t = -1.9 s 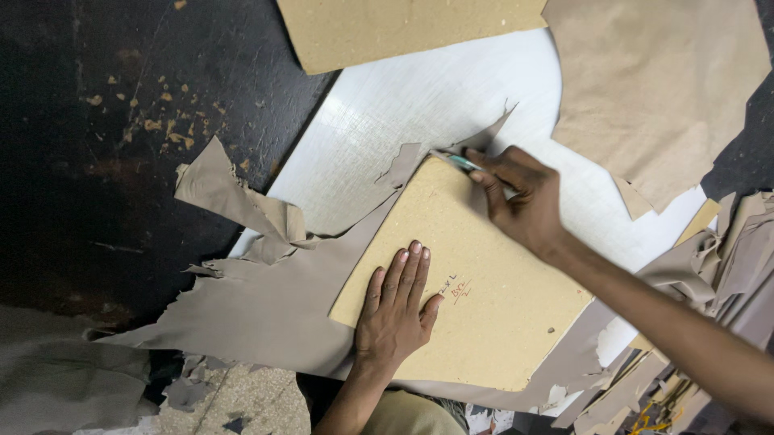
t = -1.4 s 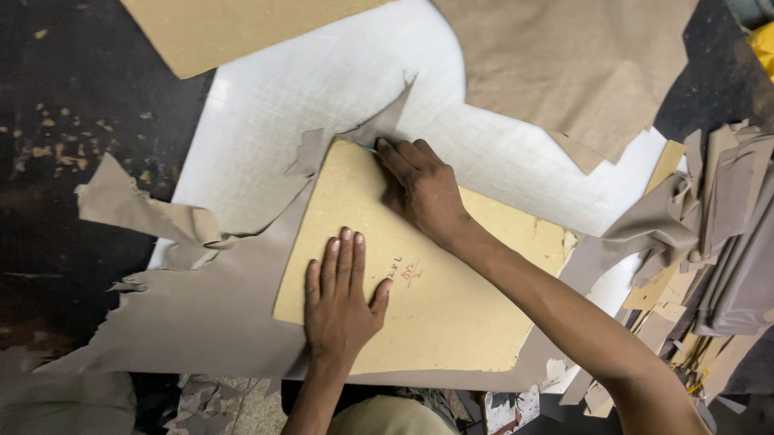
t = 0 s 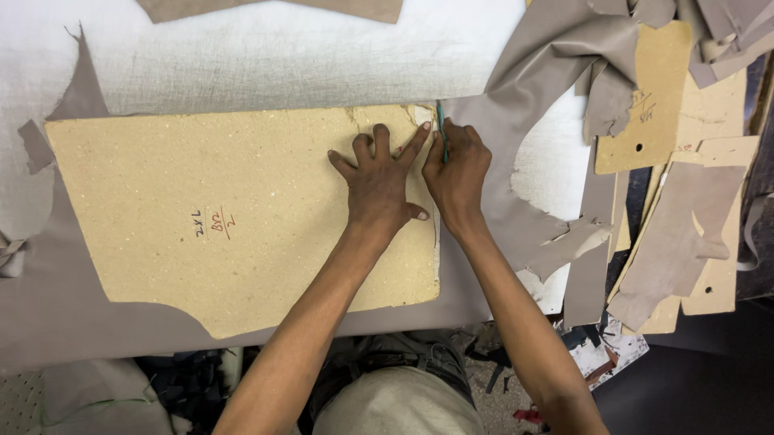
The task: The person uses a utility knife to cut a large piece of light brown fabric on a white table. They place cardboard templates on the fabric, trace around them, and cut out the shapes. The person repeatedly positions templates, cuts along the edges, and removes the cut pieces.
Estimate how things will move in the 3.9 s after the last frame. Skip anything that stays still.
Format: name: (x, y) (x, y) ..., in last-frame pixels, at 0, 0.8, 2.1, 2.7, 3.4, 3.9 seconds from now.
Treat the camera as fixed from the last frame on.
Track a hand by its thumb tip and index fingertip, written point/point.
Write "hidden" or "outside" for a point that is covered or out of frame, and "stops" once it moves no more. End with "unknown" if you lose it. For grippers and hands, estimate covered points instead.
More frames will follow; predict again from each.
teal utility knife: (441, 130) (441, 310) (134, 324) (61, 296) (140, 319) (184, 340)
left hand: (422, 222)/(427, 125) (420, 223)/(424, 133) (85, 267)/(69, 194) (93, 224)/(60, 159) (82, 236)/(46, 168) (87, 235)/(78, 195)
right hand: (439, 134)/(442, 120) (438, 325)/(445, 308) (164, 330)/(136, 316) (101, 315)/(50, 294) (160, 333)/(131, 309) (188, 349)/(183, 339)

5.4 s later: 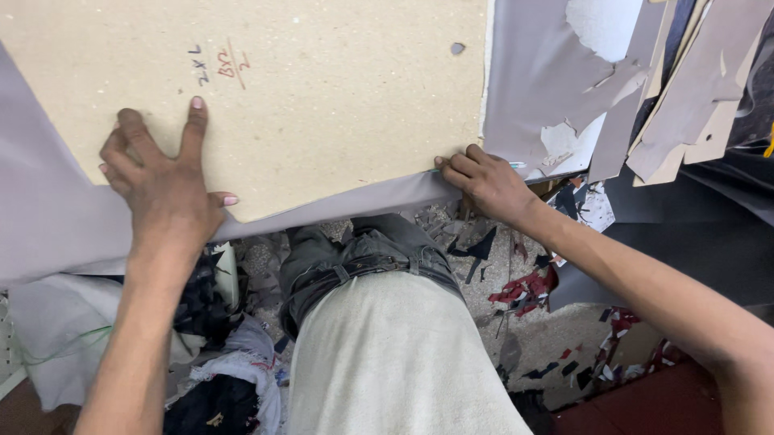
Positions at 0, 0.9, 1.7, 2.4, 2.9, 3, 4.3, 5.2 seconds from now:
teal utility knife: (478, 166) (481, 133) (478, 99) (384, 120) (407, 114) (395, 120) (7, 250) (36, 257)
large cardboard template marked 2XL: (278, 66) (256, 58) outside outside stops
grey-brown cut leather panel: hidden hidden (289, 77) (236, 113) (253, 100) (250, 101) (170, 93) (170, 93)
left hand: (236, 198)/(207, 119) (91, 159)/(54, 164) outside outside outside outside outside outside
right hand: (462, 184)/(438, 159) (496, 143)/(482, 123) (441, 116)/(474, 120) (358, 112)/(390, 137) (382, 107)/(410, 133) (383, 105)/(408, 128) (41, 293)/(2, 239) (115, 274)/(10, 239)

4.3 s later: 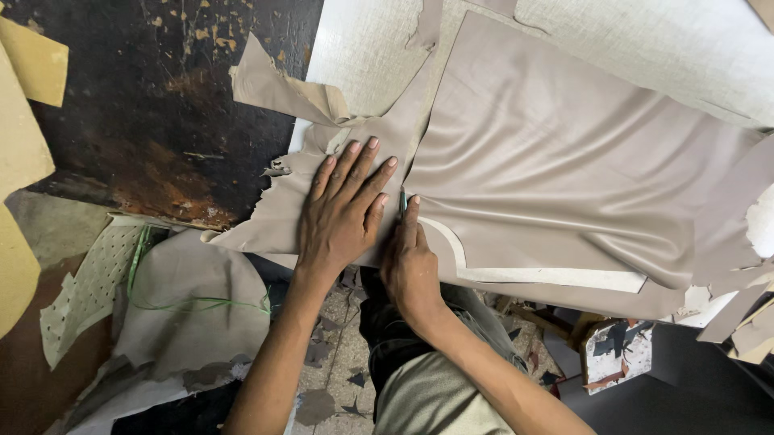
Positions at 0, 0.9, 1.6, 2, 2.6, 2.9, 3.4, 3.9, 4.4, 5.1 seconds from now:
teal utility knife: (403, 203) (412, 215) (682, 335) (704, 329) (701, 327) (705, 351) (681, 384) (766, 270) outside (728, 81)
grey-brown cut leather panel: (556, 163) (556, 163) (556, 163) (556, 163) (556, 163) (556, 163) (556, 163) (551, 152) (537, 139) (525, 104)
left hand: (384, 195)/(392, 157) (386, 193)/(396, 154) (543, 255)/(560, 244) (702, 348)/(735, 328) (671, 336)/(723, 321) (682, 342)/(728, 325) (703, 330)/(722, 331) (600, 18)/outside outside outside
right hand: (395, 242)/(421, 197) (450, 249)/(425, 199) (680, 342)/(657, 344) (713, 340)/(698, 346) (703, 347)/(700, 342) (713, 364)/(687, 356) (680, 390)/(679, 371) (757, 287)/(761, 254) outside (703, 88)/(721, 99)

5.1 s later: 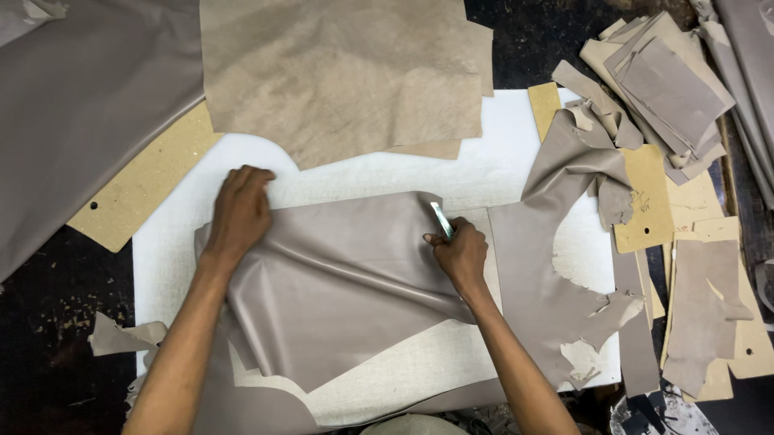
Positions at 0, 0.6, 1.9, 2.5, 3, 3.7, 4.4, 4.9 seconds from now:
teal utility knife: (443, 221) (544, 294) (558, 292) (451, 306) (434, 279) outside (642, 127) (393, 314)
grey-brown cut leather panel: (339, 278) (396, 262) (408, 182) (376, 195) (319, 199) hidden hidden hidden
tan suede-side leather panel: (339, 73) (324, 103) (419, 269) (385, 280) (385, 275) outside (622, 72) hidden
small triangular leather scrap: (255, 220) (255, 220) (255, 220) (255, 220) (255, 220) (269, 235) hidden hidden
left hand: (260, 191)/(271, 178) (307, 178)/(318, 171) (325, 322)/(309, 292) (317, 321)/(305, 290) (309, 351)/(305, 297) (241, 248)/(236, 252) (174, 399)/(172, 379) (146, 320)/(139, 314)
right hand: (429, 232)/(450, 230) (515, 298)/(536, 303) (538, 301)/(546, 299) (440, 308)/(438, 277) (418, 284)/(430, 269) outside (627, 145)/(626, 123) (403, 321)/(392, 303)

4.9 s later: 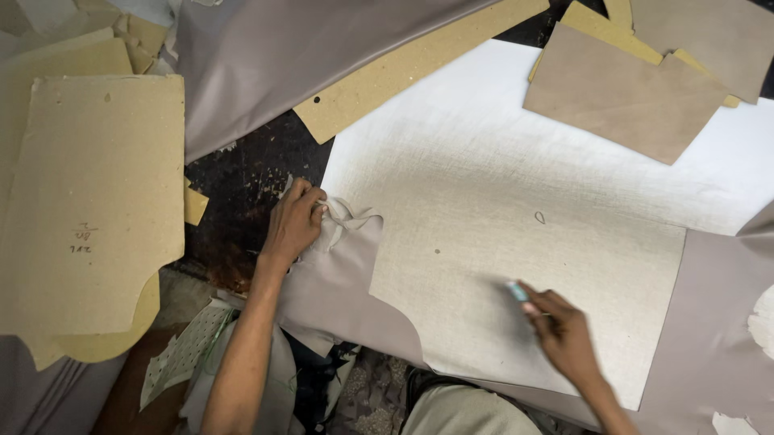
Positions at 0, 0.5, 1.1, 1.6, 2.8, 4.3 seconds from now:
teal utility knife: (521, 296) (339, 268) (293, 276) (291, 275) (385, 253) outside
ragged grey-brown leather hide: (714, 326) (714, 326) (714, 326) (714, 326) (714, 326) (718, 422)
left hand: (324, 205)/(322, 198) (295, 221)/(300, 204) (273, 285)/(261, 272) (276, 283)/(267, 277) (276, 276)/(269, 268) (730, 423)/(719, 412)
right hand: (529, 307)/(523, 286) (351, 278)/(343, 262) (313, 294)/(303, 269) (305, 286)/(300, 271) (403, 275)/(390, 249) outside

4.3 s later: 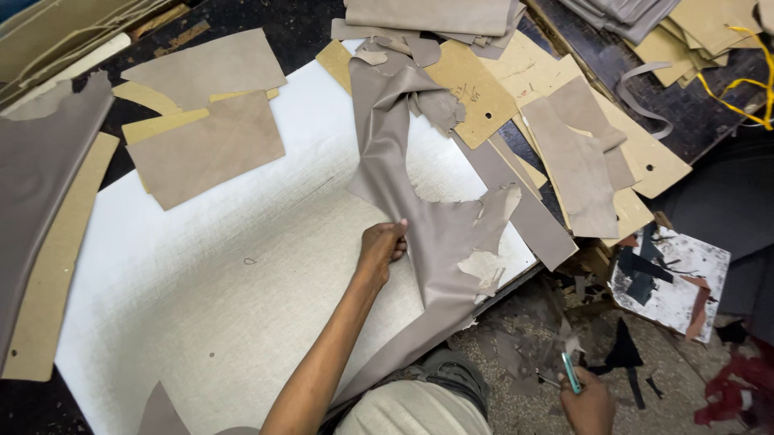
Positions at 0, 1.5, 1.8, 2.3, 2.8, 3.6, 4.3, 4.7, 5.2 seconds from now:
teal utility knife: (571, 373) (370, 238) (362, 235) (323, 113) (444, 213) (448, 218) (452, 236) (436, 224) (398, 228)
ragged grey-brown leather hide: (429, 230) (257, 318) (251, 309) (204, 227) (241, 242) (240, 269) (263, 258) (254, 269) (254, 269)
left hand: (406, 232)/(405, 230) outside/(136, 426) (173, 248)/(159, 245) (60, 220)/(25, 201) (136, 414)/(125, 427) outside/(73, 432) (273, 276)/(249, 253) (316, 268)/(299, 243) (113, 399)/(89, 390)
right hand: (558, 381)/(562, 375) (355, 256)/(375, 232) (355, 238)/(362, 231) (314, 123)/(307, 106) (429, 222)/(446, 227) (434, 222)/(443, 228) (433, 230)/(438, 220) (424, 233)/(433, 200) (387, 239)/(392, 220)

